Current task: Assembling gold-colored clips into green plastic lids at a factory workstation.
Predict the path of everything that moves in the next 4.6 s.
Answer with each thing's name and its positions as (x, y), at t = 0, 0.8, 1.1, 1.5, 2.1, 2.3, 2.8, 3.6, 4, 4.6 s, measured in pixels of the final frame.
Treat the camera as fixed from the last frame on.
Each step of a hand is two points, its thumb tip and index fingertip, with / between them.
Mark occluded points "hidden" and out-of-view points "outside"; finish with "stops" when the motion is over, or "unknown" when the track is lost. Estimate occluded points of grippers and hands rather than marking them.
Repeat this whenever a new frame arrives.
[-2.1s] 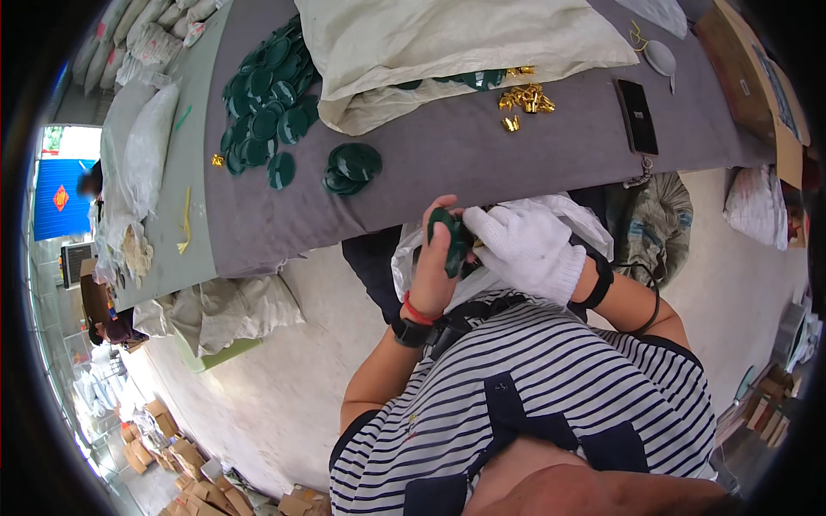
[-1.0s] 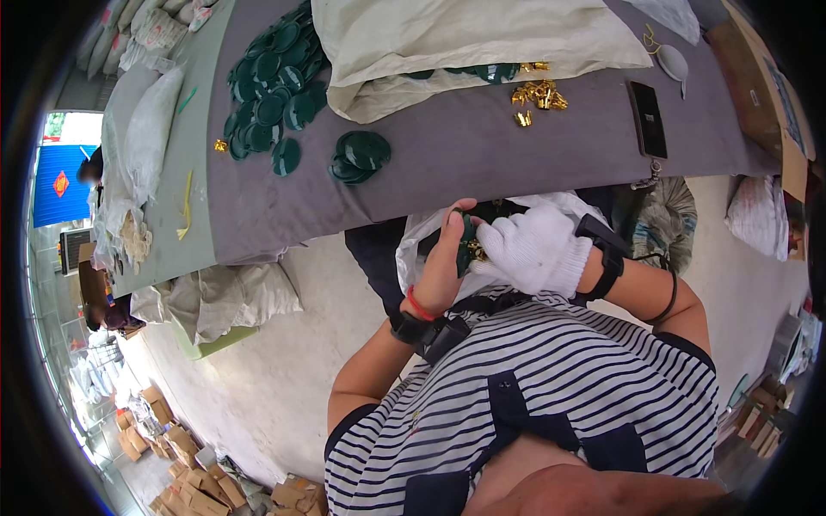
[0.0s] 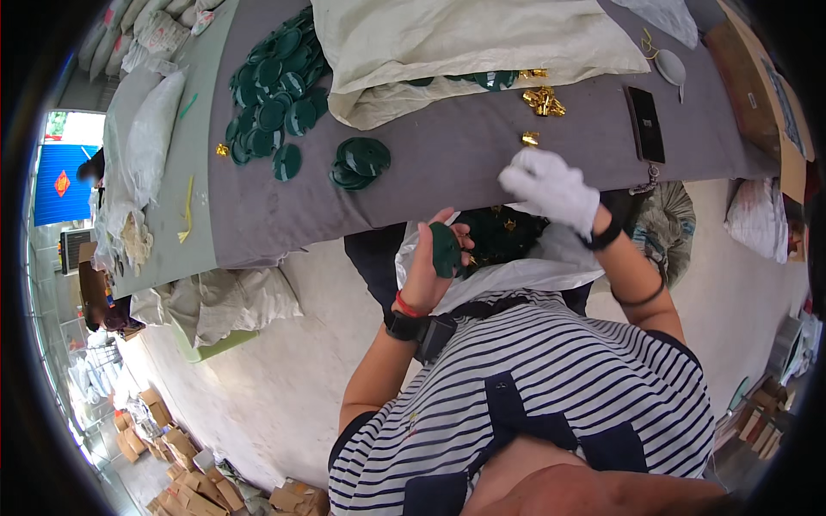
green plastic lid: (445, 250) (455, 256) (462, 256) (460, 262) hidden hidden hidden hidden hidden hidden
green plastic lid: hidden hidden hidden hidden hidden (364, 151) (368, 149) (463, 222) (466, 238) (444, 293)
gold clip: (506, 169) (471, 270) (473, 259) (474, 260) hidden hidden hidden hidden hidden hidden
gold clip: (529, 138) (529, 138) (529, 138) (529, 138) (529, 138) (529, 138) (526, 158) (489, 235) (492, 243) (466, 294)
left hand: (419, 224)/(455, 213) (453, 259)/(469, 210) (481, 276)/(466, 202) (447, 224)/(484, 215) (411, 191)/(364, 173) (373, 159)/(330, 155) (390, 165)/(365, 151) (469, 240)/(466, 210) (472, 256)/(473, 216) (400, 222)/(455, 227)
right hand: (515, 179)/(522, 183) (486, 291)/(498, 277) (487, 252)/(500, 274) (487, 272)/(497, 245) (502, 249)/(516, 230) (506, 198)/(515, 186) (535, 159)/(535, 136) (491, 249)/(494, 209) (488, 246)/(488, 214) (472, 308)/(471, 270)

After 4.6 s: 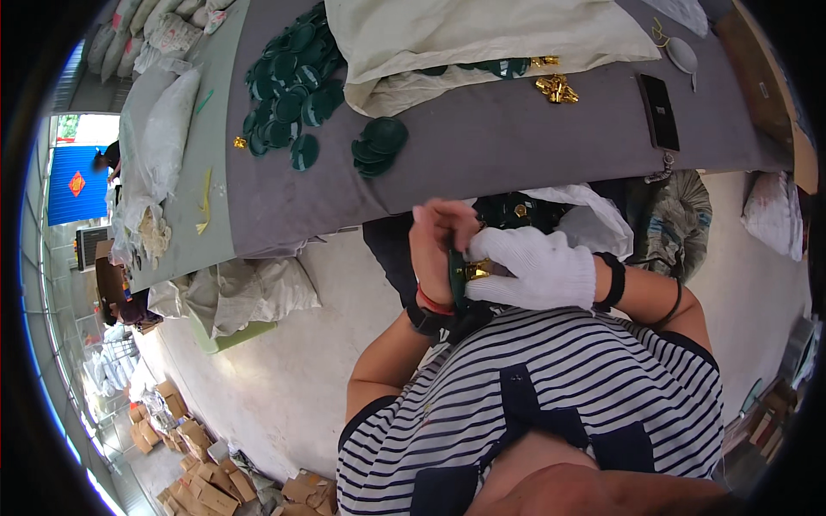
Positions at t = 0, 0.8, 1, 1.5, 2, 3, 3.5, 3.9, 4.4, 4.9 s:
stack of green plastic lids: (378, 146) (378, 146) (378, 146) (390, 141) (385, 199) (429, 195) (429, 175) (433, 173) (458, 195) (478, 205)
left hand: (413, 205)/(468, 211) (463, 271)/(497, 237) (485, 252)/(496, 224) (416, 170)/(401, 131) (397, 192)/(396, 182) (430, 172)/(443, 159) (429, 165)/(444, 147) (432, 163)/(444, 144) (442, 170)/(470, 156) (450, 174)/(498, 170)
right hand: (485, 291)/(484, 253) (496, 290)/(489, 287) (491, 260)/(500, 278) (531, 236)/(541, 219) (451, 110)/(454, 77) (456, 165)/(453, 148) (495, 70)/(514, 51) (503, 70)/(508, 50) (480, 176)/(476, 170) (491, 163)/(481, 160)

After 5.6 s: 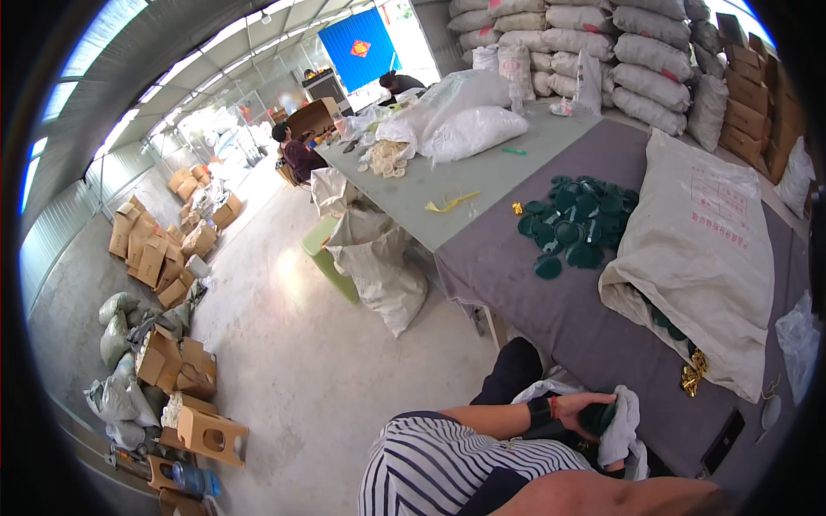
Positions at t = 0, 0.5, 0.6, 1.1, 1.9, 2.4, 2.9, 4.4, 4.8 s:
stack of green plastic lids: (598, 417) (595, 394) (597, 390) (597, 358) (594, 359) (596, 357) (594, 360) (604, 360) (604, 360)
left hand: (614, 394)/(620, 409) (613, 381)/(620, 385) (610, 372)/(617, 378) (600, 337)/(618, 346) (593, 342)/(614, 352) (595, 337)/(616, 348) (593, 340)/(614, 350) (609, 338)/(621, 353) (610, 337)/(620, 354)
right hand: (627, 398)/(622, 391) (613, 395)/(626, 373) (635, 389)/(648, 368) (692, 365)/(714, 366) (677, 363)/(694, 361) (657, 394)/(700, 379) (660, 390)/(691, 371) (653, 388)/(665, 373) (663, 400)/(676, 388)

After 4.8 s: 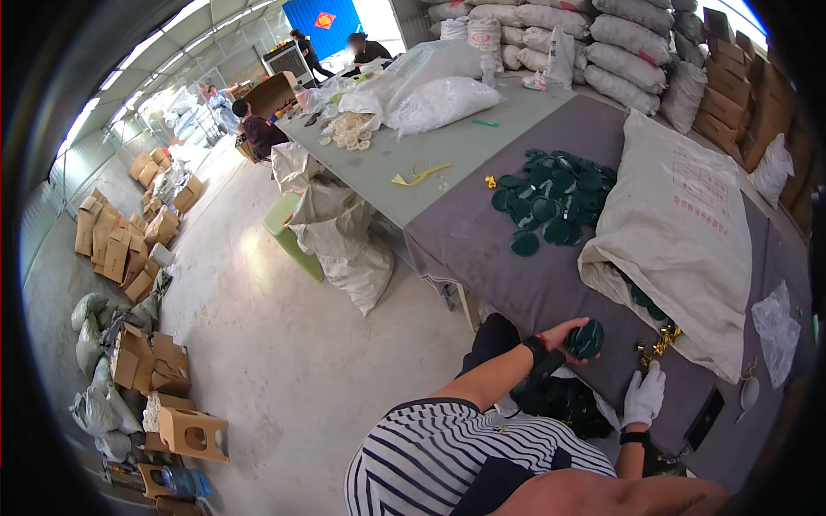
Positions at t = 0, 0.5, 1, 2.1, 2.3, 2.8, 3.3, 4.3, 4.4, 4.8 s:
stack of green plastic lids: (585, 339) (583, 347) (583, 368) (579, 381) (579, 382) (583, 383) (581, 381) (583, 372) (580, 377) (572, 370)
gold clip: hidden hidden (609, 385) (601, 399) (604, 398) (608, 399) (599, 393) (591, 391) stops
left hand: (590, 316)/(601, 332) (590, 331)/(599, 342) (587, 353)/(602, 357) (593, 359)/(604, 370) (589, 356)/(607, 378) (594, 357)/(608, 376) (589, 413)/(598, 360) (589, 405)/(595, 346) (585, 414)/(599, 348) (582, 393)/(589, 349)
right hand: (644, 377)/(656, 366) (649, 379)/(654, 372) (601, 387)/(614, 366) (598, 409)/(611, 386) (598, 411)/(612, 388) (599, 414)/(615, 389) (599, 404)/(595, 403) (589, 410)/(591, 395) (595, 406)/(602, 387) (589, 415)/(600, 403)

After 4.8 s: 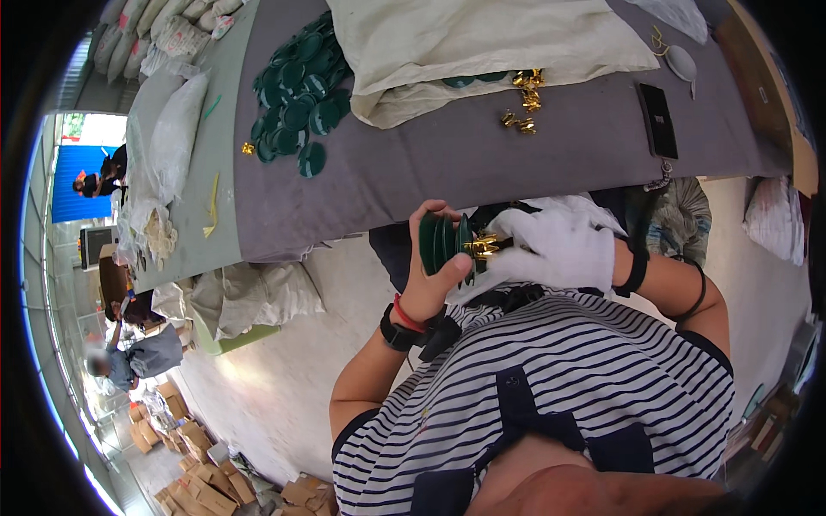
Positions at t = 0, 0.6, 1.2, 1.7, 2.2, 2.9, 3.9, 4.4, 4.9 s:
stack of green plastic lids: (443, 246) (449, 254) (466, 262) (493, 251) (482, 241) (486, 252) (447, 236) (450, 242) (451, 229)
gold clip: hidden hidden hidden (505, 222) (506, 228) (507, 239) (493, 250) (485, 256) (481, 237)
left hand: (475, 261)/(443, 201) (478, 266)/(457, 215) (459, 243)/(463, 237) (496, 233)/(504, 219) (482, 220)/(493, 206) (481, 217)/(507, 222) (473, 231)/(440, 200) (477, 250)/(457, 200) (468, 247)/(454, 182)
right hand: (509, 271)/(512, 239) (496, 278)/(504, 267) (520, 240)/(529, 228) (513, 224)/(505, 207) (500, 221)/(504, 217) (517, 247)/(503, 221) (482, 247)/(476, 238) (499, 269)/(506, 256) (491, 265)/(497, 249)

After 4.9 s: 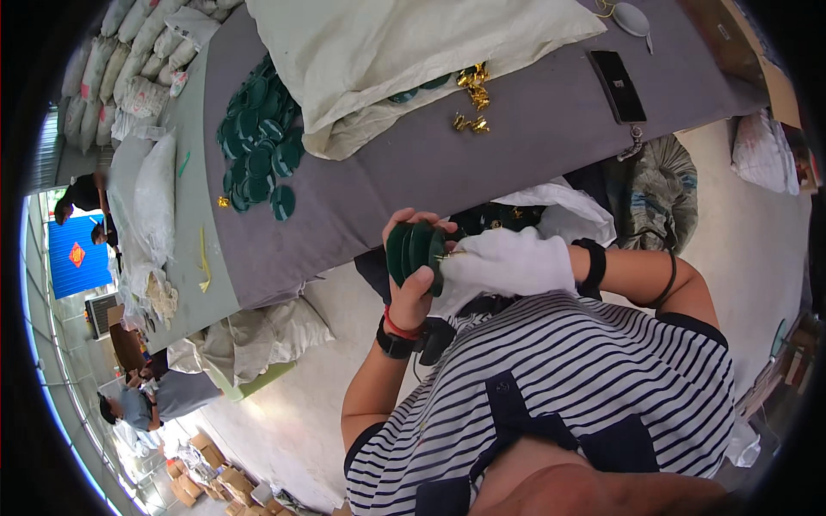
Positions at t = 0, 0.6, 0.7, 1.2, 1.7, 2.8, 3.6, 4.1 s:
stack of green plastic lids: (414, 254) (432, 242) (429, 246) (435, 247) (446, 247) (444, 237) (443, 247) (457, 249)
gold clip: (445, 257) (468, 257) (465, 257) hidden hidden hidden hidden hidden
gold clip: (479, 125) (479, 125) (479, 125) (479, 125) hidden (477, 240) (471, 256) (480, 260)
left hand: (432, 271)/(411, 205) (448, 248)/(438, 202) (445, 250)/(435, 206) (458, 254)/(432, 226) (460, 256)/(439, 225) (424, 224)/(455, 194) (457, 242)/(452, 207) (467, 244)/(457, 215)
right hand: (459, 284)/(465, 264) (481, 278)/(494, 251) (473, 278)/(484, 255) (472, 253)/(482, 249) (476, 143)/(484, 134) (492, 271)/(484, 260) (501, 267)/(502, 252) (493, 244)/(508, 260)

